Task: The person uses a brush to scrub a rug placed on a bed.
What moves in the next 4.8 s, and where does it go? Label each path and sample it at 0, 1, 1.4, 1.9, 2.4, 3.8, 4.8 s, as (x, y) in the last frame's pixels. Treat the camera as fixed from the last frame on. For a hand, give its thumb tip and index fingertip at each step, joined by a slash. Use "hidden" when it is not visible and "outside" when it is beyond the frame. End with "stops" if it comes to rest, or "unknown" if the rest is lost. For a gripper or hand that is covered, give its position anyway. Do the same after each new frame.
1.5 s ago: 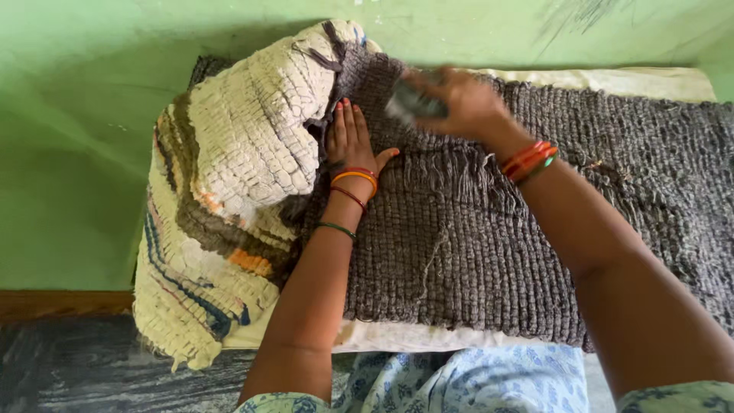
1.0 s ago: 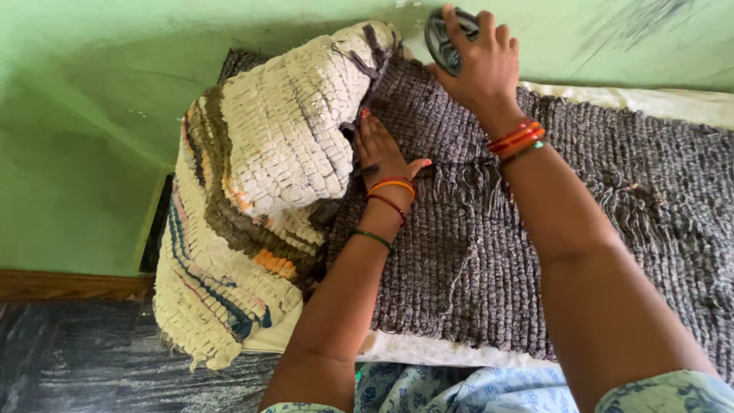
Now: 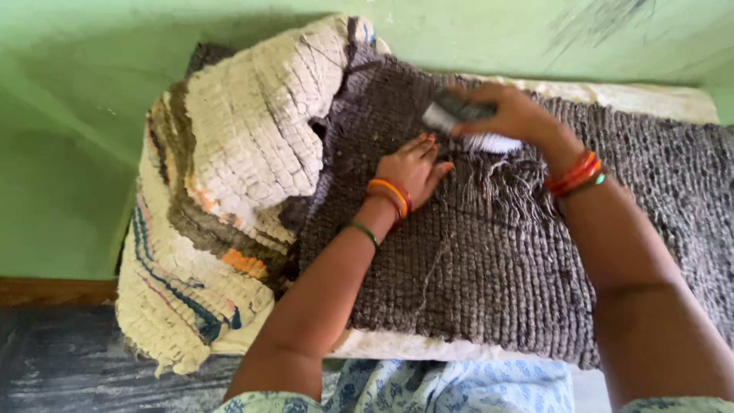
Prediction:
grey oval scrub brush: (468, 115) (585, 86) (490, 111) (408, 107) (411, 133) (501, 287) outside
left hand: (445, 160)/(430, 140) (458, 184)/(458, 147) (433, 179)/(430, 140) (356, 251)/(347, 211) (338, 269)/(315, 218) (470, 232)/(454, 199) (629, 223)/(621, 205)
right hand: (456, 123)/(458, 89) (554, 117)/(582, 74) (484, 145)/(496, 99) (409, 139)/(407, 91) (387, 173)/(394, 124) (492, 320)/(483, 271) outside

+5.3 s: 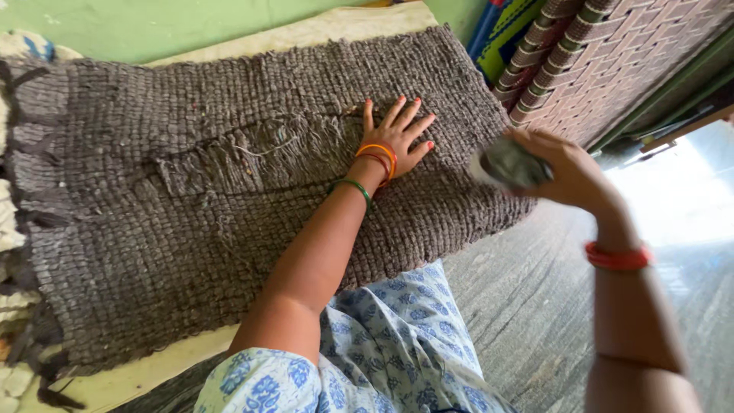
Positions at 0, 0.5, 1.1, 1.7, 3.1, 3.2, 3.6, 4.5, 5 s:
grey oval scrub brush: (512, 164) (473, 75) (441, 37) (511, 39) (438, 20) (364, 53) (478, 31) (224, 71) (392, 24)
left hand: (430, 145)/(430, 116) (412, 126)/(380, 85) (387, 118)/(367, 80) (366, 103)/(325, 74) (366, 104)/(310, 80) (366, 107)/(310, 82) (363, 103)/(304, 78) (150, 138)/(128, 111) (141, 141)/(116, 113)
right hand: (504, 199)/(498, 142) (453, 102)/(488, 52) (416, 65)/(442, 28) (481, 51)/(517, 24) (428, 45)/(447, 22) (372, 77)/(385, 42) (450, 52)/(483, 20) (230, 102)/(233, 54) (355, 43)/(385, 16)

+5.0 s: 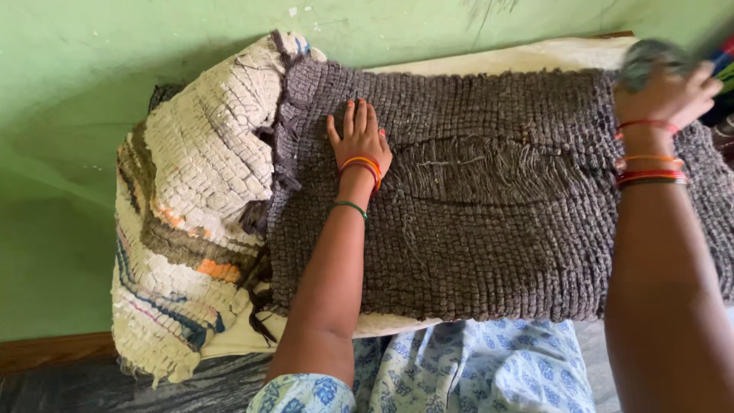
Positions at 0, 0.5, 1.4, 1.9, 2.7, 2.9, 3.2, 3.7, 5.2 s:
grey oval scrub brush: (654, 67) (429, 84) (334, 84) (365, 49) (332, 178) (385, 315) (329, 213) (457, 210) outside
left hand: (380, 132)/(367, 105) (347, 136)/(307, 103) (351, 152)/(297, 114) (352, 153)/(298, 116) (278, 169)/(295, 138) (284, 169)/(301, 139) (272, 173)/(296, 138) (429, 168)/(436, 148) (664, 209)/(678, 177)
right hand: (599, 79)/(644, 58) (432, 111)/(438, 74) (345, 115)/(337, 70) (367, 83)/(360, 41) (346, 203)/(329, 155) (407, 330)/(359, 291) (334, 252)/(329, 202) (455, 245)/(453, 185) outside

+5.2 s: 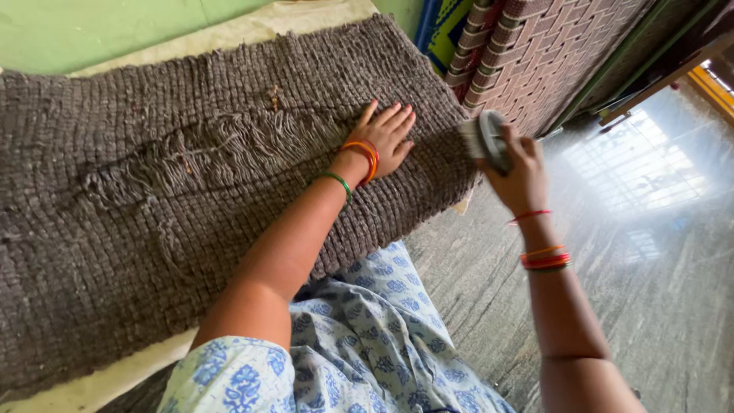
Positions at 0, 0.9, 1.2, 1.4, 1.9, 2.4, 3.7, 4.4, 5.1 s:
grey oval scrub brush: (489, 141) (381, 98) (449, 34) (348, 74) (316, 57) (374, 28) (182, 51) (193, 67) (202, 82)
left hand: (408, 145)/(411, 114) (381, 143)/(333, 77) (375, 134)/(332, 70) (348, 119)/(312, 68) (347, 120)/(300, 69) (350, 119)/(293, 65) (56, 140)/(13, 117) (25, 150)/outside (24, 161)/outside
right hand: (473, 161)/(502, 124) (387, 115)/(400, 81) (425, 53)/(445, 27) (354, 89)/(365, 60) (322, 72)/(336, 45) (363, 51)/(380, 28) (181, 88)/(183, 43) unknown

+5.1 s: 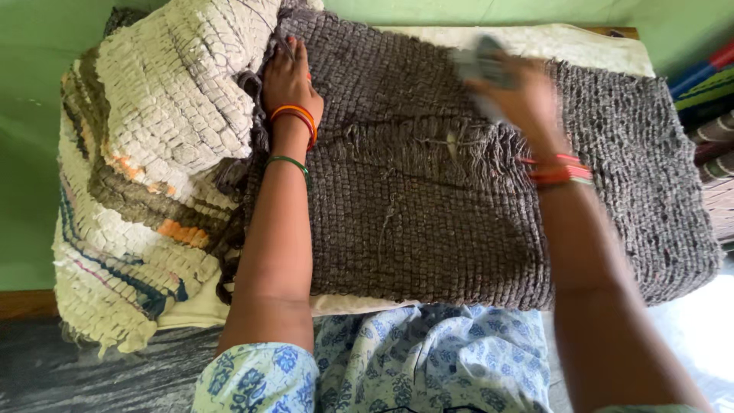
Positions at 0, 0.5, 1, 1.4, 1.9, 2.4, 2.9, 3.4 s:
grey oval scrub brush: (486, 73) (530, 87) (334, 161) (539, 291) (634, 232) outside outside outside
dark grey woven rug: (464, 163) (464, 163) (464, 163) (464, 163) (464, 163) (464, 163) (470, 164) (385, 168)
left hand: (302, 83)/(297, 41) (318, 100)/(312, 61) (305, 169)/(309, 119) (310, 157)/(313, 119) (594, 170)/(621, 145) outside outside (459, 121)/(458, 107)
right hand: (480, 90)/(495, 64) (513, 117)/(542, 81) (351, 190)/(347, 137) (566, 288)/(504, 267) (669, 253)/(654, 201) outside outside (727, 359)/outside

